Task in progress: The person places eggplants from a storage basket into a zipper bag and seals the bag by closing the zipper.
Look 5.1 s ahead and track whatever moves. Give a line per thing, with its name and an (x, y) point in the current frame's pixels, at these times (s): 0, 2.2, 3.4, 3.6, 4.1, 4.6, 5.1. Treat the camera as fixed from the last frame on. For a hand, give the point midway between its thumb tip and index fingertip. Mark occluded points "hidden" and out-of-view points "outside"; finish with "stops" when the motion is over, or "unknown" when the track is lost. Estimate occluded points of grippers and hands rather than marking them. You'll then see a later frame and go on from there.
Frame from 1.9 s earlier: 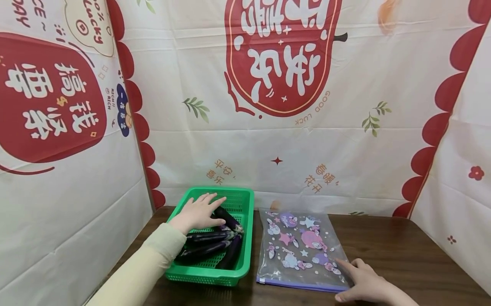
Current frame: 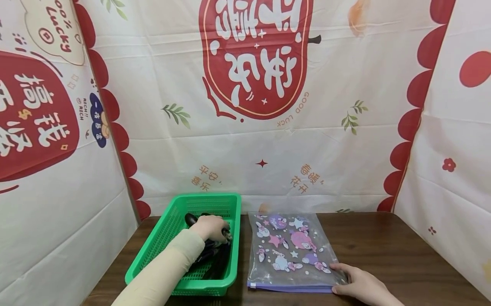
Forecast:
dark purple eggplant: (223, 231) hidden hidden hidden (207, 211) stops

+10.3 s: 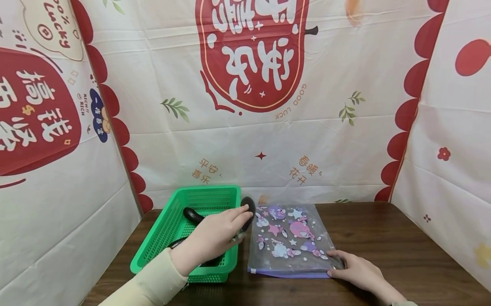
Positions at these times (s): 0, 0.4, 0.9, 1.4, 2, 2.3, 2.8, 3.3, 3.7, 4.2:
dark purple eggplant: (246, 215) (273, 235) (305, 267) (315, 277) (316, 276) (317, 276) (317, 277) (315, 273) (316, 270) (317, 266)
left hand: (256, 225) (276, 246) (310, 278) (320, 292) (321, 294) (323, 294) (322, 293) (321, 287) (324, 283) (327, 280)

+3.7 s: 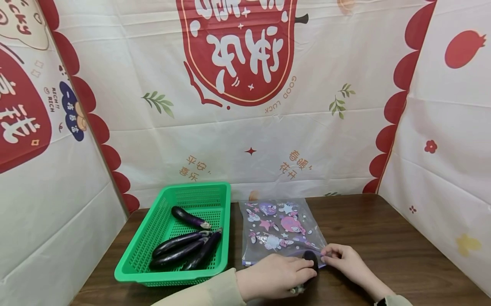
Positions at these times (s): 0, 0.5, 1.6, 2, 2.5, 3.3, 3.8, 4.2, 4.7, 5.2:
dark purple eggplant: (308, 267) (310, 262) (309, 265) (309, 261) (309, 261) (307, 260) (307, 256) (308, 254) (307, 252) (307, 244)
left hand: (316, 279) (319, 276) (322, 280) (323, 279) (321, 278) (316, 272) (318, 270) (319, 266) (317, 264) (319, 257)

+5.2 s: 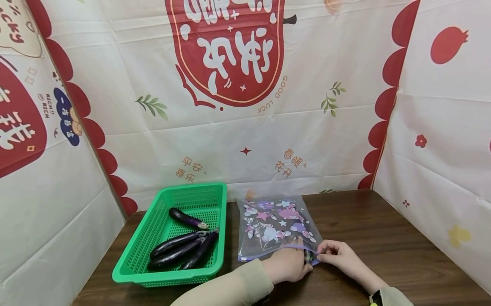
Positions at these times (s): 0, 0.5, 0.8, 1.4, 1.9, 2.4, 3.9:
dark purple eggplant: (302, 241) (302, 235) (302, 232) (299, 228) stops
left hand: (314, 253) (316, 247) (316, 245) (315, 267) (305, 285) (264, 243) (202, 217)

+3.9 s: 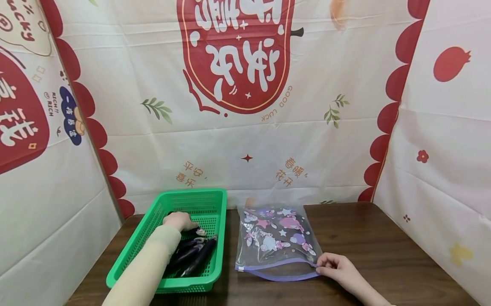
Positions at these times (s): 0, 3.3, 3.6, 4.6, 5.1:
dark purple eggplant: (189, 230) hidden hidden (182, 214) (182, 212)
right hand: (326, 269) (338, 260) stops

